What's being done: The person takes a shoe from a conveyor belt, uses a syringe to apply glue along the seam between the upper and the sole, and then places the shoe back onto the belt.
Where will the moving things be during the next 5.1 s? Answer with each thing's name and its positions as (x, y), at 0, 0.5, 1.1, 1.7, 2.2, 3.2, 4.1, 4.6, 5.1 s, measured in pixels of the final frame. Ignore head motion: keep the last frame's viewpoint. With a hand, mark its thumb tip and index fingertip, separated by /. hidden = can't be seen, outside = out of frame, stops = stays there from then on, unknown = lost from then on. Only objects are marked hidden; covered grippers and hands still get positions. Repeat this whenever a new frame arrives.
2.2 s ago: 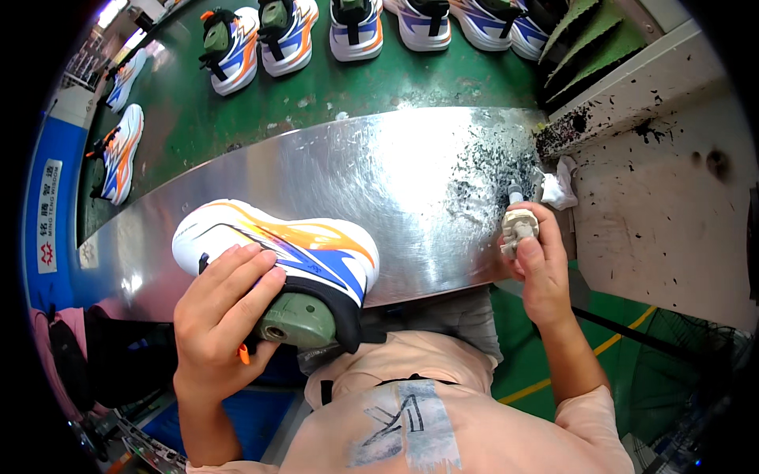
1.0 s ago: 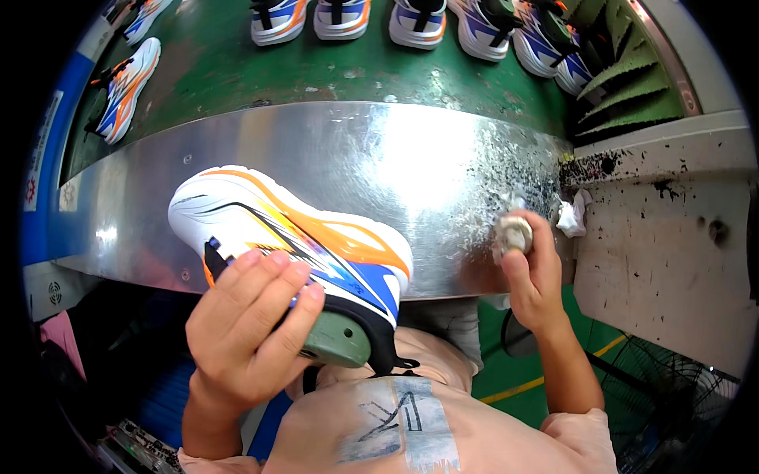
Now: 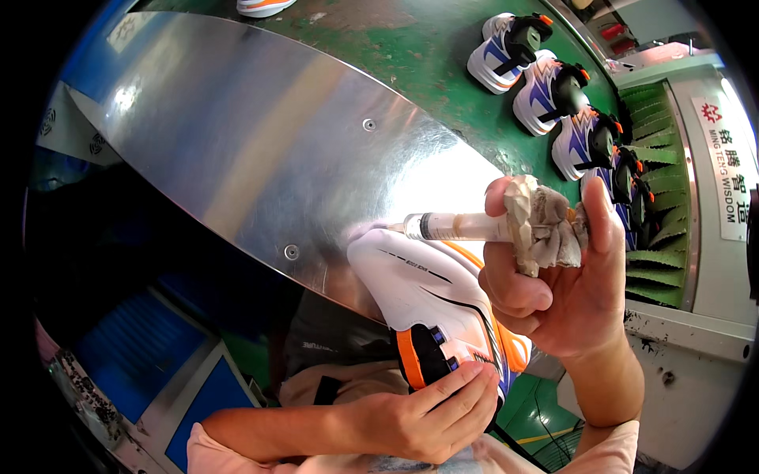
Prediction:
glue syringe with cloth-wrapped grip: (492, 228) (531, 268) (555, 369) (555, 385) (550, 382) (564, 384) (536, 321) (562, 382) (562, 399)
white, orange and blue sneaker: (436, 310) (436, 313) (448, 321) (479, 328) (502, 331) (532, 345) (454, 347) (435, 351) (443, 347)
left hand: (471, 412)/(482, 395) (468, 410)/(478, 395) (452, 402)/(471, 392) (463, 380)/(486, 372) (482, 378)/(502, 351) (556, 318)/(551, 283) (433, 384)/(453, 386) (403, 393)/(417, 405) (398, 380)/(413, 386)
right hand: (590, 155)/(474, 206) (655, 219)/(521, 250) (619, 393)/(535, 359) (608, 397)/(541, 381) (594, 397)/(533, 378) (574, 415)/(547, 375) (597, 286)/(517, 314) (617, 391)/(552, 376) (610, 416)/(555, 397)

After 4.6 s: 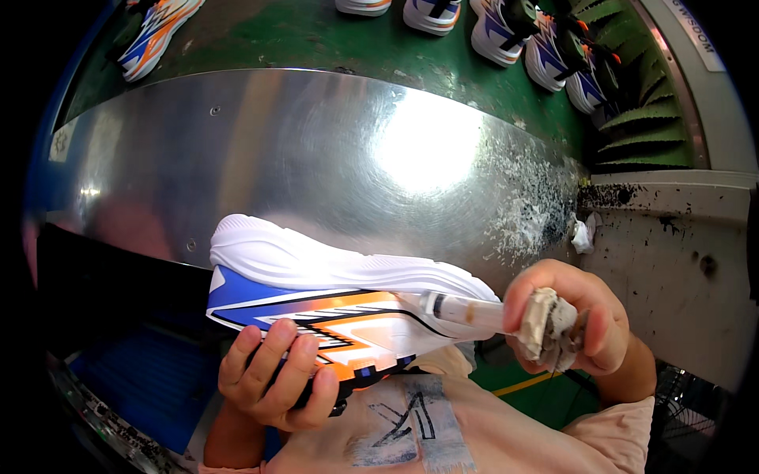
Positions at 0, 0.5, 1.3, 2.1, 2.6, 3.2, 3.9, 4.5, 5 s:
glue syringe with cloth-wrapped grip: (498, 318) (555, 329) (537, 305) (494, 197) (485, 191) (481, 181) (477, 181) (491, 193) (491, 188)
white, orange and blue sneaker: (344, 302) (373, 297) (505, 230) (479, 188) (447, 168) (466, 176) (465, 199) (447, 198) (443, 199)
left hand: (328, 358)/(324, 371) (301, 345)/(294, 349) (354, 256)/(359, 152) (378, 148)/(325, 102) (390, 141)/(335, 103) (373, 138)/(321, 107) (327, 121)/(299, 104) (368, 121)/(320, 101) (333, 109)/(303, 93)
right hand: (608, 322)/(492, 307) (634, 341)/(546, 327) (575, 360)/(519, 305) (457, 239)/(494, 176) (439, 232)/(480, 168) (443, 229)/(477, 163) (428, 229)/(471, 158) (439, 238)/(480, 172) (426, 235)/(481, 161)

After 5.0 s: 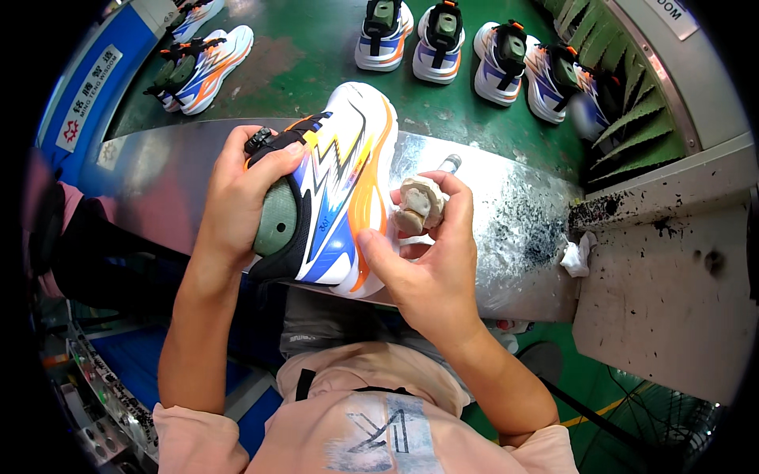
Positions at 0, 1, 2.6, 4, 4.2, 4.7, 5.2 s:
glue syringe with cloth-wrapped grip: (425, 199) (527, 256) (553, 264) (517, 254) stops
white, orange and blue sneaker: (332, 193) (317, 29) (374, 34) stops
left hand: (297, 147)/(286, 138) (282, 58)/(294, 18) (203, 48)/(199, 24) unknown
right hand: (362, 235)/(419, 179) (479, 289)/(509, 260) (523, 296)/(544, 265) (494, 263)/(517, 238) stops

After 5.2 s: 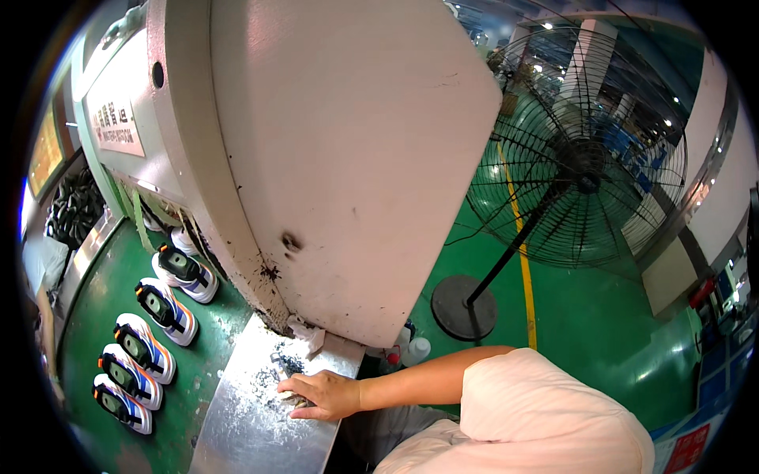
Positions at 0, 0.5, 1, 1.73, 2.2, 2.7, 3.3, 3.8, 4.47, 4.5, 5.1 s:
glue syringe with cloth-wrapped grip: (292, 395) (294, 394) (304, 397) (270, 416) (238, 469) (234, 470) (288, 408) (223, 450) outside outside outside
right hand: (296, 417)/(281, 389) (298, 412)/(282, 386) (310, 416)/(299, 394) (281, 445)/(262, 411) outside/(223, 468) outside/(219, 470) (295, 426)/(284, 403) (210, 442)/(223, 445) outside outside unknown

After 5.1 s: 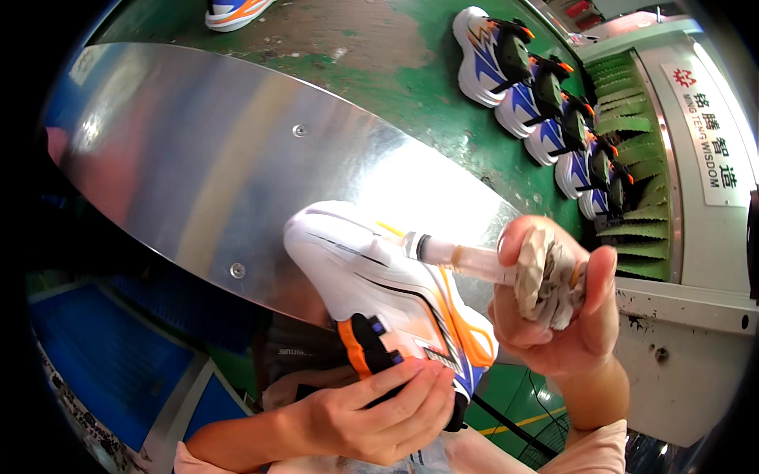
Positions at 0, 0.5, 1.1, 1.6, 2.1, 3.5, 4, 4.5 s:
glue syringe with cloth-wrapped grip: (498, 265) (524, 349) (532, 381) (529, 375) (530, 364) (530, 304) (503, 319) (549, 378)
white, orange and blue sneaker: (394, 302) (401, 310) (444, 322) (457, 327) (494, 307) (494, 322) (396, 325) (403, 334)
left hand: (423, 405)/(441, 395) (413, 395)/(431, 389) (431, 380)/(447, 369) (431, 382)/(455, 350) (467, 342)/(511, 283) (480, 359)/(523, 334) (399, 381)/(424, 387) (378, 387)/(393, 385)
right hand: (633, 233)/(487, 253) (602, 367)/(503, 336) (591, 392)/(516, 378) (581, 386)/(513, 373) (562, 380)/(514, 357) (552, 302)/(543, 298) (592, 278)/(492, 315) (618, 387)/(537, 375)

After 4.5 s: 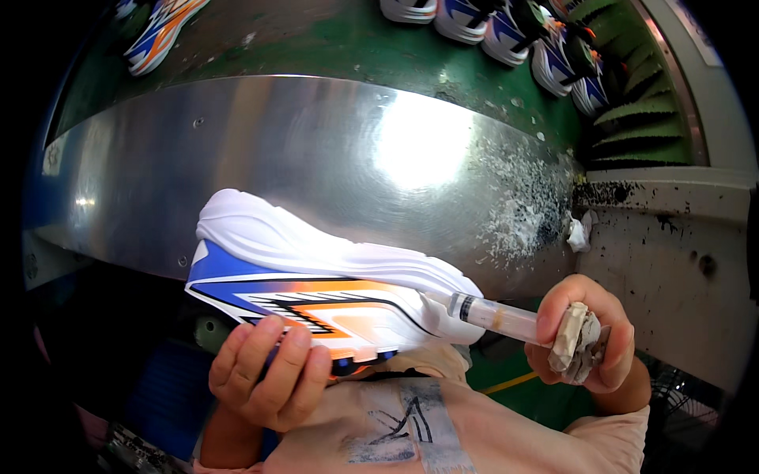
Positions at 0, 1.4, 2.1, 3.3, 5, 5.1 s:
glue syringe with cloth-wrapped grip: (528, 327) (531, 318) (579, 256) (492, 184) (541, 244) (543, 246)
white, orange and blue sneaker: (326, 290) (342, 212) (266, 98) (361, 150) outside outside
white, orange and blue sneaker: (164, 33) (164, 33) (164, 33) (164, 33) (183, 8) (184, 7)
left hand: (313, 356)/(318, 352) (344, 231)/(370, 140) (313, 69)/(303, 9) (380, 103)/(342, 60) (148, 23)/(128, 20) (148, 34)/(132, 28)
right hand: (645, 338)/(516, 321) (558, 389)/(516, 322) (579, 296)/(569, 246) (458, 214)/(484, 161) (496, 279)/(532, 250) (498, 277)/(533, 248)

